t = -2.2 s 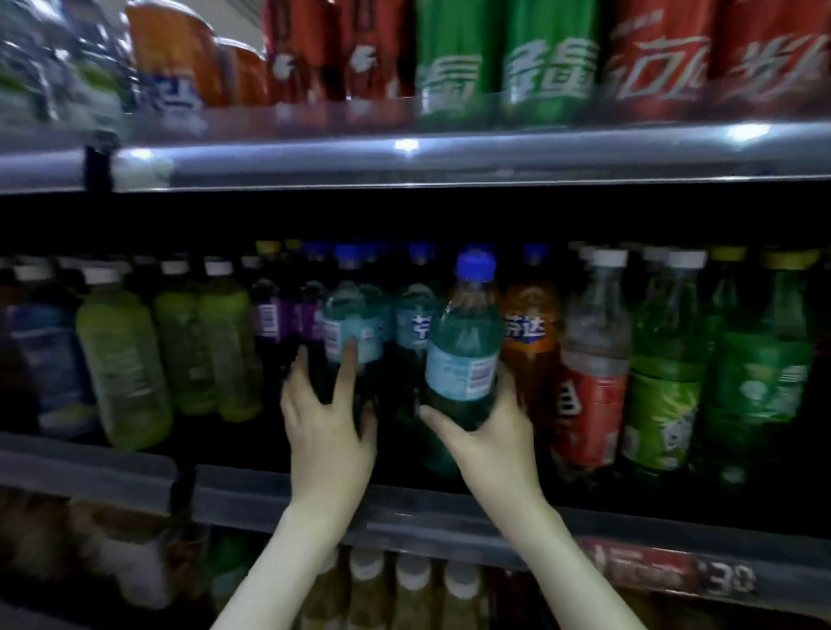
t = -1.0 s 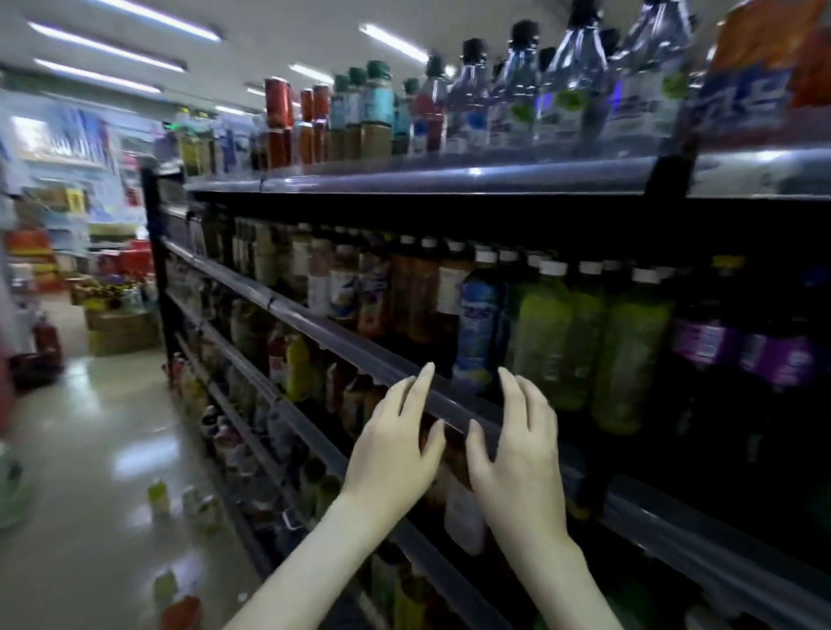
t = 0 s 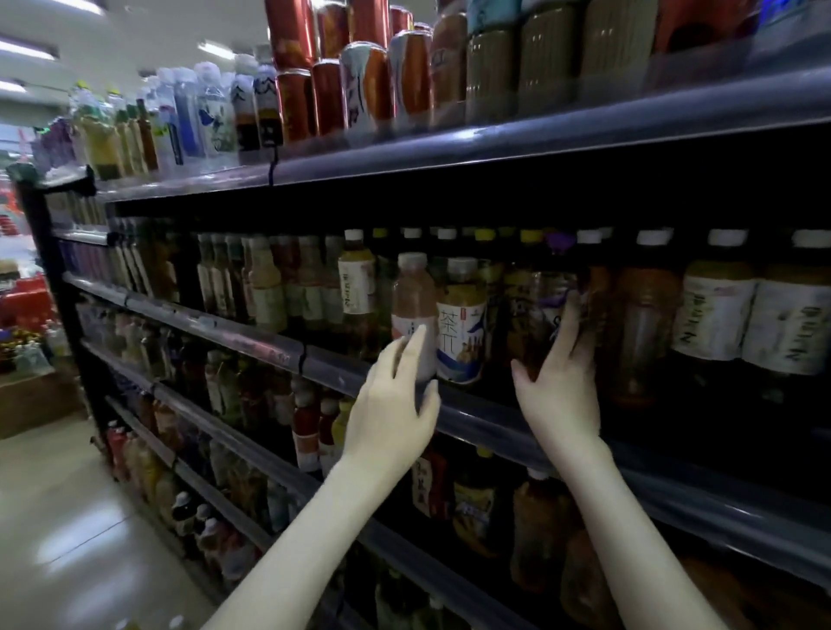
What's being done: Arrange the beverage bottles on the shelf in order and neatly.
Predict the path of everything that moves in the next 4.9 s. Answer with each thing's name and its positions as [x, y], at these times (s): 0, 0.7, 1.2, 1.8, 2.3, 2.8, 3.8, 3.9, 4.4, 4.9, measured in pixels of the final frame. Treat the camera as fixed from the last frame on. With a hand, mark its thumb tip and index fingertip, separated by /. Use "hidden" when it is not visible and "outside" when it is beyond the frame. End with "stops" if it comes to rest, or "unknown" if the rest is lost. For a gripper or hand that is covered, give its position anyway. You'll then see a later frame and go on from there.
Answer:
peach-colored drink bottle with V label: [414, 322] [414, 322] [414, 310] [330, 341] [235, 454] [133, 467] [243, 409] [244, 410] [245, 403] [241, 392]
iced tea bottle with yellow cap and red label: hidden hidden hidden [247, 394] [247, 394] [247, 394] [247, 394] [247, 394] [221, 397] [177, 395]
left hand: [433, 380]/[422, 321] [399, 339]/[374, 281] [426, 341]/[390, 280] [343, 373]/[297, 315] [227, 495]/[243, 459] [113, 500]/[139, 466] [223, 382]/[233, 356] [235, 380]/[245, 351] [212, 380]/[220, 370] [177, 363]/[179, 356]
right hand: [514, 356]/[580, 289] [430, 332]/[482, 303] [430, 350]/[468, 302] [289, 360]/[325, 326] [212, 436]/[242, 423] [125, 452]/[144, 441] [238, 415]/[251, 401] [238, 415]/[252, 402] [240, 410]/[257, 396] [230, 396]/[263, 389]

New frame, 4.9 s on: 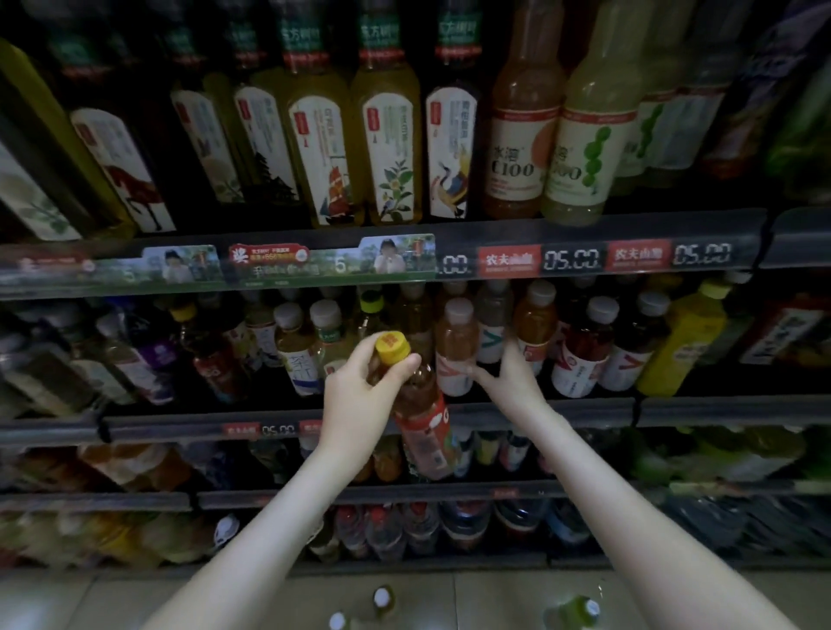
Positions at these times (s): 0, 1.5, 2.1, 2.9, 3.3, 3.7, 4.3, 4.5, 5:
iced tea bottle with yellow cap and red label: [419, 409] outside outside outside outside outside outside outside hidden
left hand: [417, 353]/[410, 338] outside outside outside outside outside outside outside outside
right hand: [460, 362]/[485, 327] outside outside outside outside outside outside outside outside

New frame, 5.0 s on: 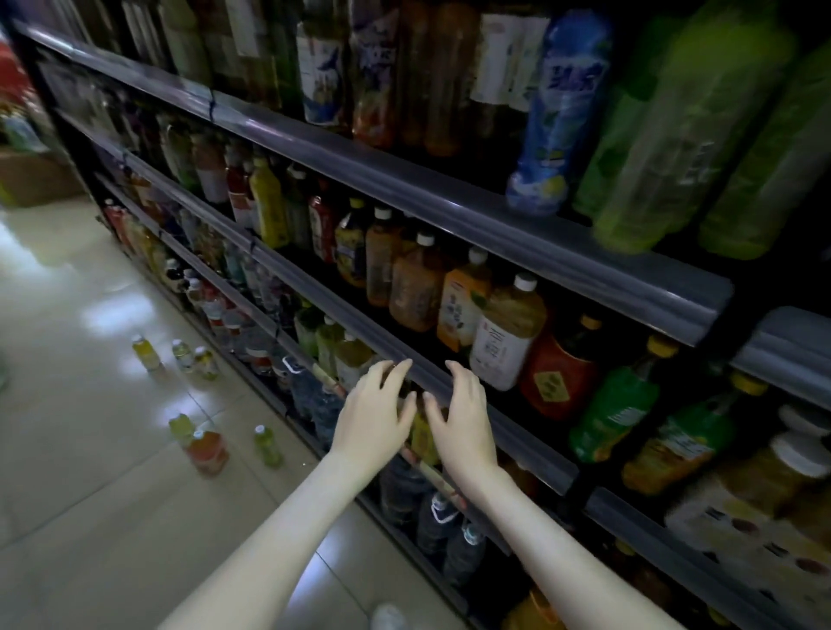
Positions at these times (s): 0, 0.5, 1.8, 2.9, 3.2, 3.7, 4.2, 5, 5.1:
square yellow tea bottle with green neck band: hidden hidden [179, 150] [179, 150] [179, 150] [164, 148] [114, 108] [84, 15] [92, 12]
left hand: [414, 390]/[408, 355] [210, 280]/[208, 264] [131, 154]/[136, 140] [92, 127]/[99, 108] [107, 128]/[115, 107] [122, 133]/[135, 115] [94, 111]/[114, 100] [64, 24]/outside [80, 22]/outside
right hand: [428, 387]/[447, 353] [220, 288]/[228, 274] [134, 158]/[144, 142] [149, 140]/[156, 115] [158, 139]/[166, 110] [146, 129]/[157, 119] [90, 68]/[94, 54] [63, 21]/[69, 3] [75, 18]/[79, 1]

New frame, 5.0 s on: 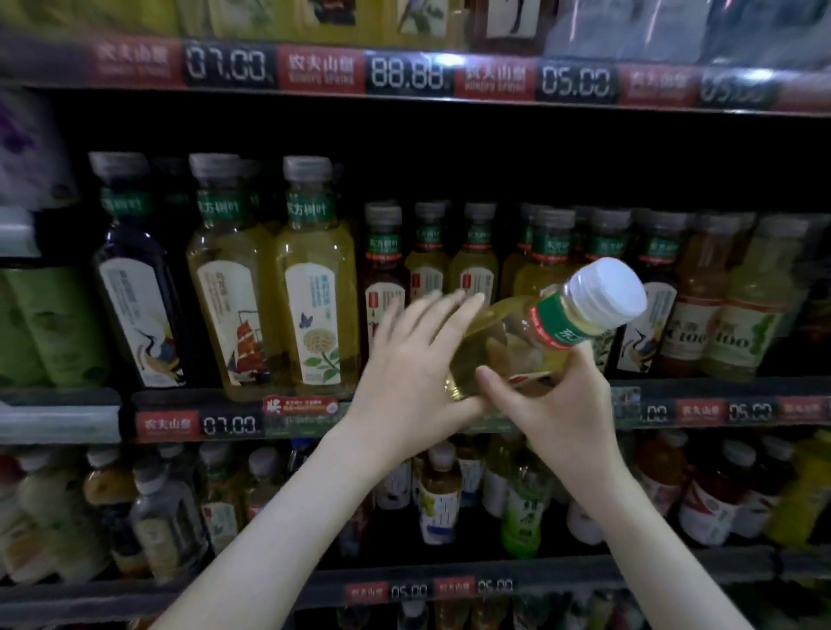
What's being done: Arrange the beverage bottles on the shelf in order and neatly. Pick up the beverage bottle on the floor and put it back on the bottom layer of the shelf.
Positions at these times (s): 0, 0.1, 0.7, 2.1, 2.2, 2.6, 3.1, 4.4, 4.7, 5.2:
square yellow tea bottle with green neck band: [532, 338] [534, 325] [479, 294] [486, 295] [486, 295] [486, 295] [486, 295] hidden hidden hidden
green tea bottle with lime cap: [526, 504] [526, 504] [526, 504] [532, 503] [546, 515] [713, 529] outside outside outside outside
left hand: [499, 383]/[475, 295] [470, 357]/[440, 278] [402, 354]/[391, 301] [441, 554]/[452, 489] [469, 550]/[473, 484] [685, 592]/[697, 537] outside outside outside outside
right hand: [476, 376]/[520, 327] [480, 355]/[527, 313] [450, 310]/[505, 263] [512, 507]/[553, 469] [521, 521]/[566, 477] [686, 529]/[761, 461] outside outside outside outside

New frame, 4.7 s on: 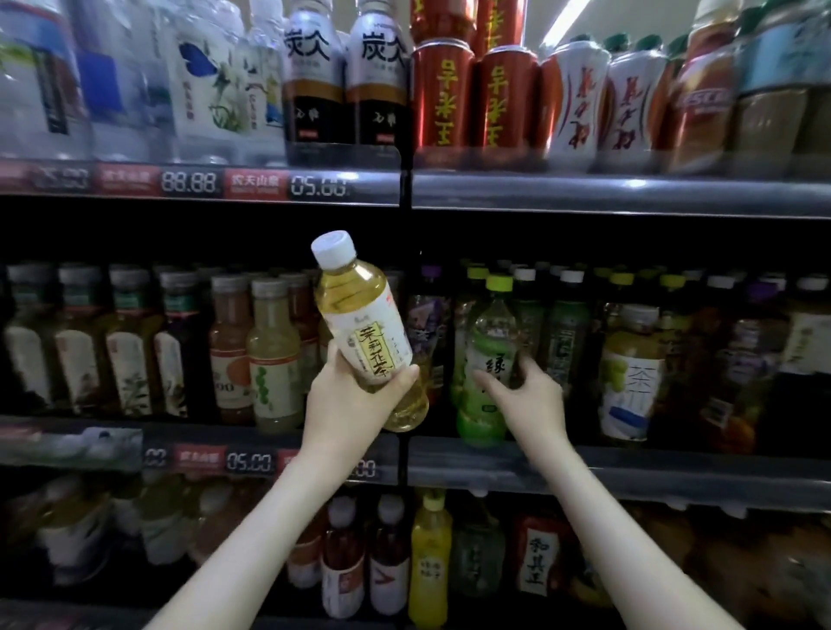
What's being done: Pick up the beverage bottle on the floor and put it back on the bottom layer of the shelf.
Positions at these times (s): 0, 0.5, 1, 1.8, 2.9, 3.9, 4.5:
jasmine tea bottle with white cap and label: [371, 335] [409, 396] outside outside outside outside outside
left hand: [415, 366]/[376, 334] [442, 429]/[420, 398] outside outside outside outside outside
right hand: [474, 364]/[500, 344] [481, 381]/[516, 347] outside outside outside outside outside

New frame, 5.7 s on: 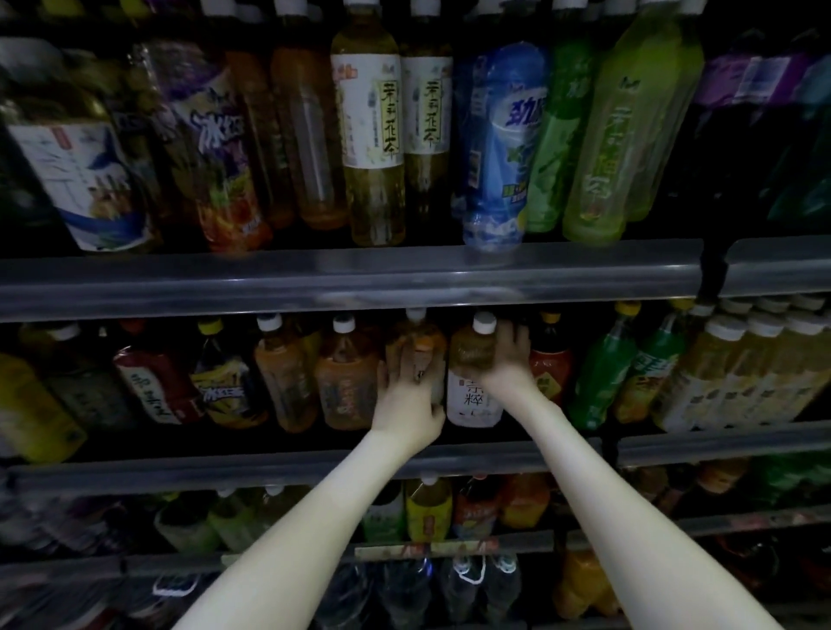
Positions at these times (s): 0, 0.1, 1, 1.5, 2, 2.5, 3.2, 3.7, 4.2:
wide amber tea bottle with white label: [476, 372] [476, 381] [405, 497] [305, 562] [330, 535] [329, 510] hidden hidden hidden
peach tea bottle with orange and white label: [415, 357] [415, 357] [415, 357] [415, 357] [415, 357] [415, 357] [415, 357] [417, 363] [414, 379]
left hand: [440, 400]/[438, 339] [452, 412]/[447, 349] [403, 524]/[382, 445] [308, 593]/[295, 534] [321, 558]/[314, 508] [324, 537]/[312, 493] [326, 490]/[319, 443] [406, 415]/[394, 365] [402, 408]/[384, 356]
right hand: [452, 370]/[490, 322] [453, 393]/[481, 343] [394, 498]/[398, 480] [300, 586]/[307, 570] [324, 547]/[324, 523] [337, 513]/[323, 466] [336, 494]/[342, 447] [414, 391]/[436, 347] [397, 392]/[415, 339]

